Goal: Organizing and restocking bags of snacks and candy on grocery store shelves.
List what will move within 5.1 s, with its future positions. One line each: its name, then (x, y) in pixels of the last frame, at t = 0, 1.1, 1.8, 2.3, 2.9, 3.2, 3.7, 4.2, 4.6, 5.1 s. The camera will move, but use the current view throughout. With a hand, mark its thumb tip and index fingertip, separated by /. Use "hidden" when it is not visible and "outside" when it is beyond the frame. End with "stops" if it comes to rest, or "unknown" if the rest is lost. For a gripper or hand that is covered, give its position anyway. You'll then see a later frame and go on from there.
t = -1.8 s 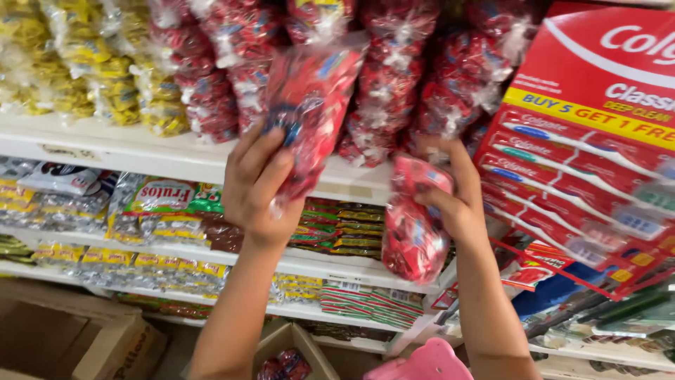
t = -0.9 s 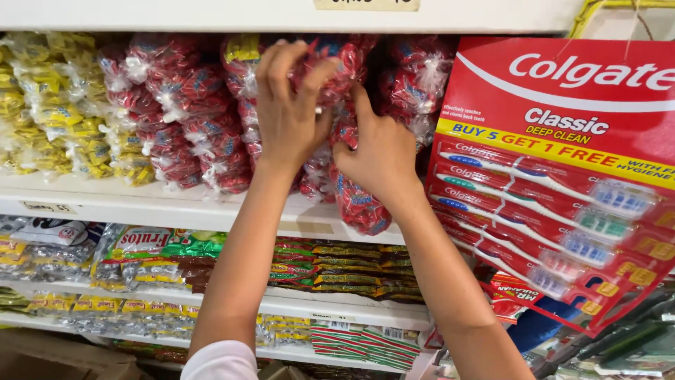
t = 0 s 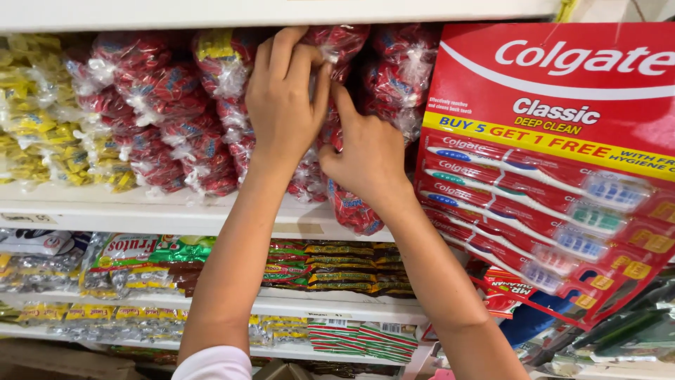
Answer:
red candy bag: (353, 193) (351, 165) (159, 113) (178, 69) (205, 48) (222, 48) (246, 30) (239, 29) (238, 67) hidden
left hand: (326, 66)/(315, 61) (309, 134)/(276, 89) (195, 158)/(148, 136) (196, 106)/(155, 70) (203, 69)/(165, 25) (222, 67)/(176, 32) (247, 20)/(225, 29) (249, 33)/(212, 12) (211, 219)/(170, 195) outside
right hand: (331, 148)/(337, 78) (358, 140)/(365, 99) (229, 96)/(202, 48) (267, 98)/(242, 48) (256, 94)/(234, 72) (255, 96)/(243, 81) (262, 91)/(242, 75) (255, 90)/(244, 77) (268, 137)/(253, 127) (284, 163)/(285, 134)

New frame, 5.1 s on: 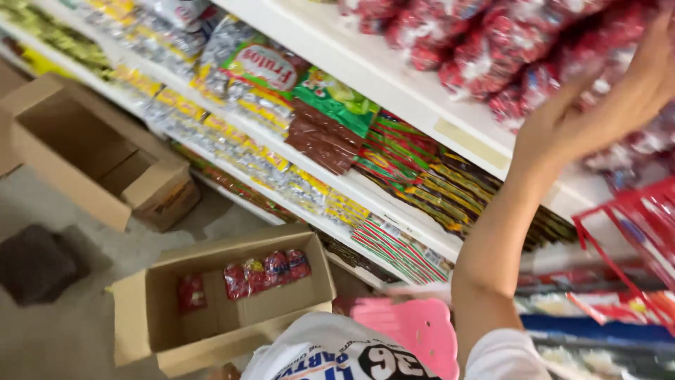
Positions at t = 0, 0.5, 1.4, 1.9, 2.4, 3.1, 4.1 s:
red candy bag: (235, 281) (235, 281) (235, 281) (235, 281) (139, 227) (204, 260) hidden
red and yellow candy bag: (255, 275) (255, 275) (255, 275) (255, 275) (167, 220) (179, 237) (121, 109)
left hand: (241, 378)/(240, 361) (222, 338)/(221, 327) (204, 343)/(203, 346) (180, 263)/(173, 262) (187, 239)/(168, 240) (245, 275)/(238, 272) (170, 228)/(203, 201)
right hand: (594, 69)/(649, 27) outside (269, 258)/(261, 251) (264, 236)/(261, 232) (229, 219)/(231, 232) (253, 256)/(248, 261) (278, 217)/(271, 198)

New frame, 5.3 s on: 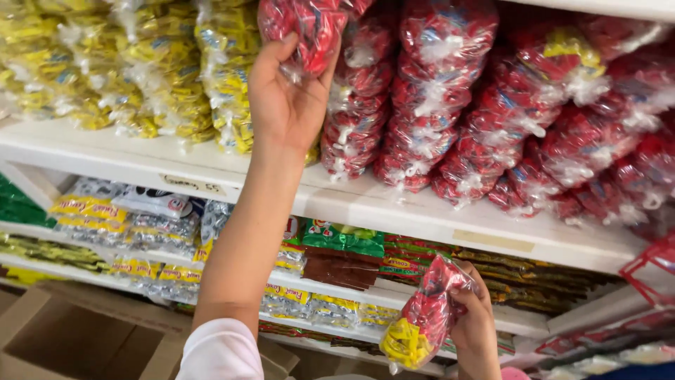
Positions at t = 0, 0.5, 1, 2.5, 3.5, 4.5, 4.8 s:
red candy bag: (306, 30) (349, 11) hidden (344, 17) (344, 17) hidden hidden
red and yellow candy bag: (424, 313) (396, 300) (399, 277) (421, 60) (440, 48) hidden hidden
left hand: (286, 42)/(286, 12) outside unknown
right hand: (452, 292)/(457, 278) (431, 293)/(437, 282) (437, 278)/(449, 271) (401, 102)/(417, 73) (461, 86)/(492, 42) (468, 59)/(510, 32) (448, 67)/(494, 33)

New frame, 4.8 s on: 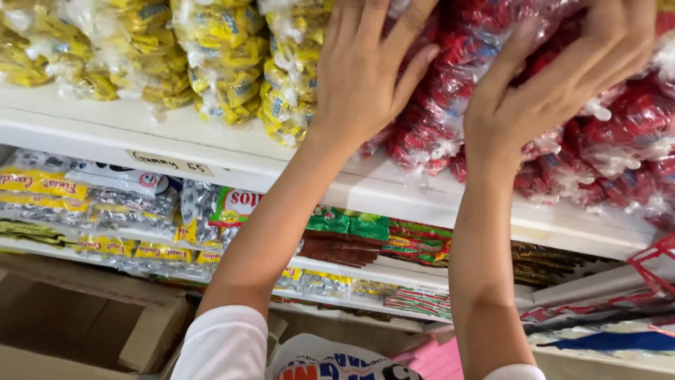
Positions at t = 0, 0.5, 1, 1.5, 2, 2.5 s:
left hand: (428, 48)/outside (418, 40)/(421, 1) (412, 43)/(407, 1) (420, 51)/outside (388, 87)/(353, 19) (349, 167)/(308, 115)
right hand: (519, 29)/outside (466, 28)/outside unknown

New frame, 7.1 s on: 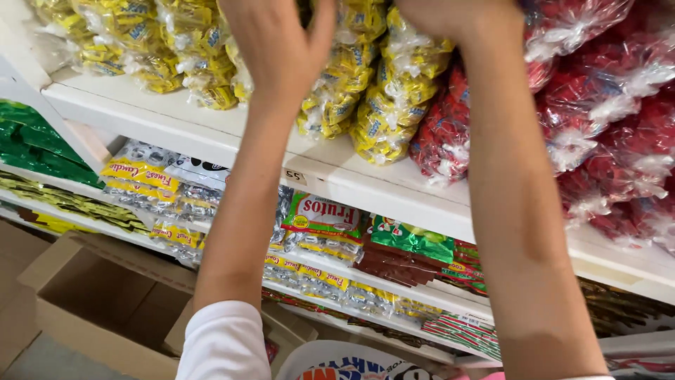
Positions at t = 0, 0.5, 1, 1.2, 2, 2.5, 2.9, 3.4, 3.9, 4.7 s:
pair of red candy bags with blue labels: hidden hidden outside outside (176, 334) (180, 364) outside outside (127, 335) (483, 111)

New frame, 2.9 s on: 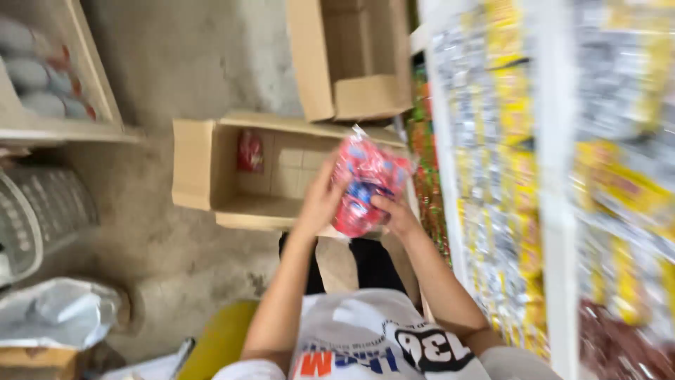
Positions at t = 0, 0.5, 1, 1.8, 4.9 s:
pair of red candy bags with blue labels: (367, 185) (424, 160) outside hidden hidden
left hand: (350, 175)/(342, 148) (388, 124)/(401, 107) unknown
right hand: (376, 196)/(373, 170) (527, 163)/(468, 141) outside unknown

